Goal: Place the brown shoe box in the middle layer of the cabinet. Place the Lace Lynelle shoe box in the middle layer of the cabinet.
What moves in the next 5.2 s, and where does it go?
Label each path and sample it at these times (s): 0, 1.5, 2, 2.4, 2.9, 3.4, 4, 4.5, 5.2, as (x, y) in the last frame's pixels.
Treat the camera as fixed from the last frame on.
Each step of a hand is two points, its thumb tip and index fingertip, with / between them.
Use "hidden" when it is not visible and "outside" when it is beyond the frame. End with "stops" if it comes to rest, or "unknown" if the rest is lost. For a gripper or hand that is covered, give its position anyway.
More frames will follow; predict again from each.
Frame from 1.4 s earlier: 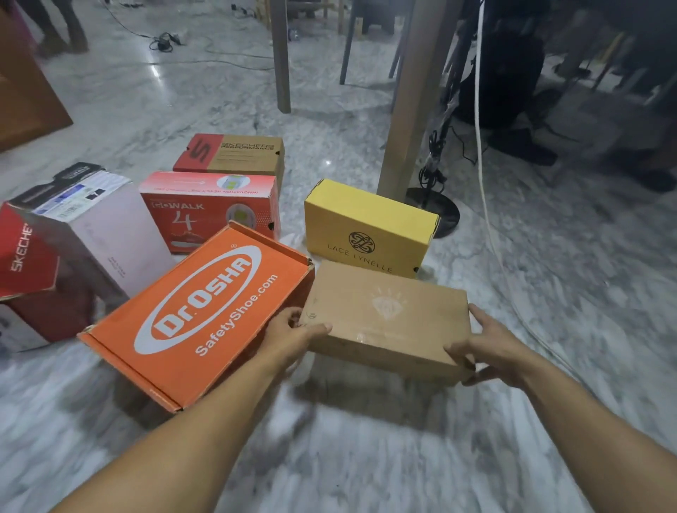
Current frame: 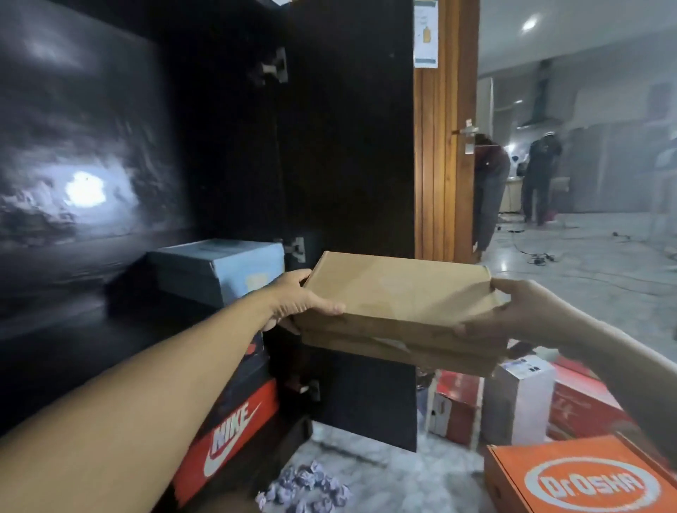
plain brown shoe box: (400, 309) (231, 231) (239, 227) (228, 234) stops
left hand: (349, 307)/(328, 280) (230, 228)/(206, 206) (263, 218)/(249, 201) (437, 293)/(428, 276) outside/(672, 433) outside outside outside outside
right hand: (458, 335)/(473, 299) (261, 257)/(241, 241) (304, 264)/(296, 251) (466, 291)/(463, 281) outside outside outside outside outside

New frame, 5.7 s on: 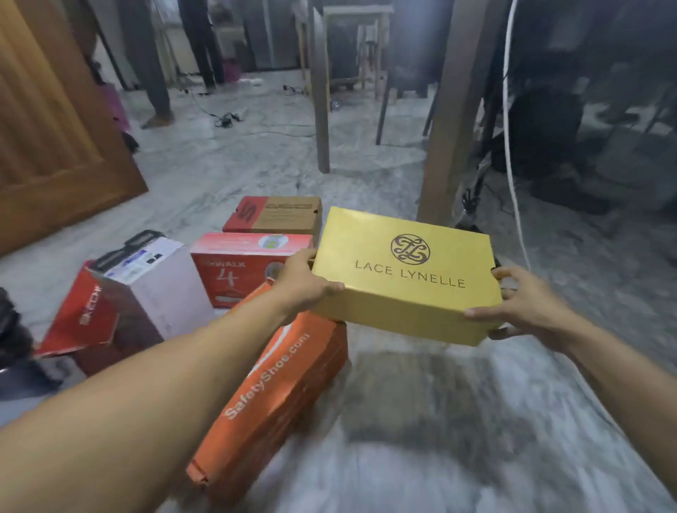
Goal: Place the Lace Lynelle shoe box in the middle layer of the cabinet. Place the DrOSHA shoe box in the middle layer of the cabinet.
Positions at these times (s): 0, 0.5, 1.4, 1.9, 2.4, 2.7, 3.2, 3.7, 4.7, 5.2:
orange Dr.OSHA shoe box: (270, 391) (270, 391) (270, 391) (270, 391) (270, 391) (270, 391) (270, 391) (270, 391) (270, 391) (243, 378)
left hand: (346, 288)/(331, 260) (62, 298)/(60, 252) unknown
right hand: (465, 319)/(482, 282) (332, 317)/(368, 225) unknown

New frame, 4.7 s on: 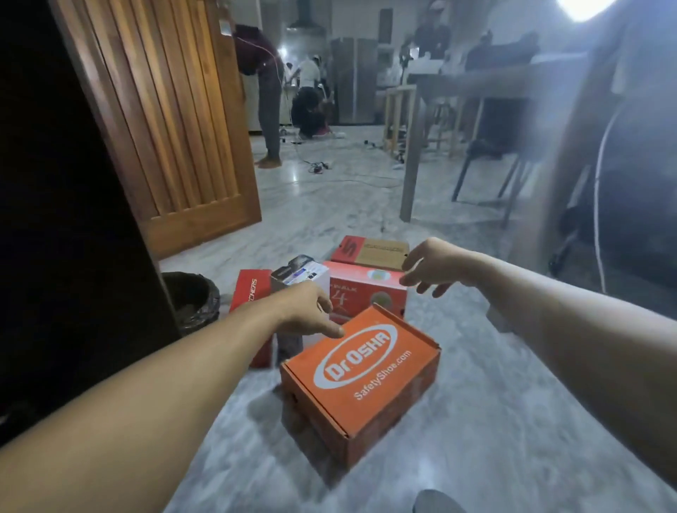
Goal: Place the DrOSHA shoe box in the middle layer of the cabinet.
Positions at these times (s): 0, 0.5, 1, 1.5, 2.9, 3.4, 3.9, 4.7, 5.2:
orange Dr.OSHA shoe box: (360, 376) (360, 365) (354, 377) (343, 396) hidden hidden hidden hidden hidden
left hand: (345, 336)/(330, 313) (351, 407)/(323, 382) (326, 432)/(316, 405) (316, 442)/(289, 411) unknown
right hand: (403, 283)/(406, 276) (407, 357)/(411, 337) (405, 385)/(417, 337) (391, 404)/(391, 354) outside unknown

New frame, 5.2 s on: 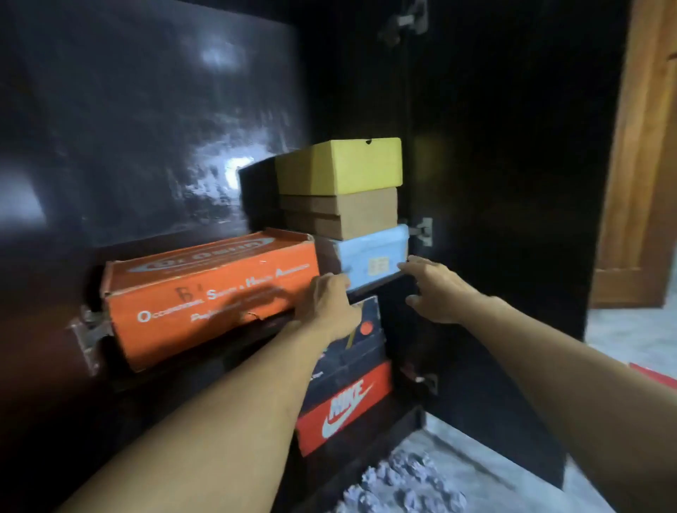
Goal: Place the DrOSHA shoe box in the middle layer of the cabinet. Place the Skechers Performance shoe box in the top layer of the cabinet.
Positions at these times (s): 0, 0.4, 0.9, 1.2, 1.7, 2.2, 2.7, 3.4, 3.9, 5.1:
left hand: (352, 304)/(347, 291) (616, 404)/(589, 380) outside outside outside outside outside outside outside outside
right hand: (410, 300)/(398, 262) outside outside outside outside outside outside outside outside unknown

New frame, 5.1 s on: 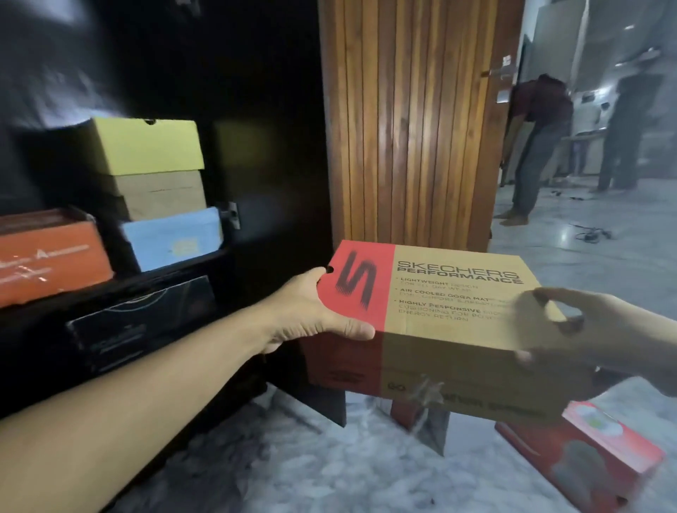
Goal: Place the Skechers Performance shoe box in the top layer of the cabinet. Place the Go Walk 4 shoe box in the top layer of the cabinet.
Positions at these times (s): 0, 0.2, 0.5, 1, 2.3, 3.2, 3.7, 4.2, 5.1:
brown and red Skechers Performance shoe box: (434, 326) (367, 326) (177, 308) outside outside outside stops
red Go Walk 4 shoe box: (587, 455) (587, 455) (587, 455) (587, 455) (587, 455) (587, 455) (587, 455) (587, 455) (602, 479)
left hand: (370, 340)/(357, 288) (298, 347)/(287, 294) (109, 346)/(113, 292) outside outside (116, 263)/(102, 260) (361, 373)/(349, 359) (464, 399)/(455, 396) (567, 472)/(533, 425)

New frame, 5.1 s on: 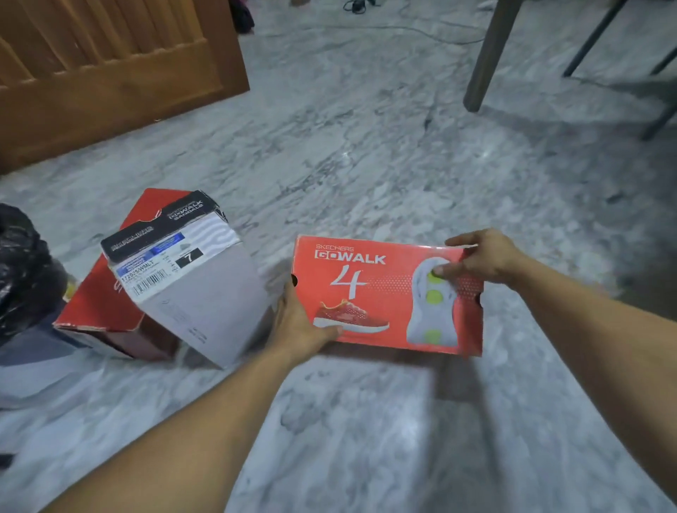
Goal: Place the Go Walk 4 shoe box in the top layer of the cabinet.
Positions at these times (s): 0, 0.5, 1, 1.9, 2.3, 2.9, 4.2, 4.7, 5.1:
red Go Walk 4 shoe box: (386, 296) (390, 303) (421, 259) hidden hidden hidden hidden hidden hidden
left hand: (349, 331)/(309, 281) (335, 333)/(320, 282) (359, 323)/(323, 262) unknown
right hand: (433, 275)/(448, 248) (434, 310)/(480, 297) (513, 322)/(567, 237) unknown

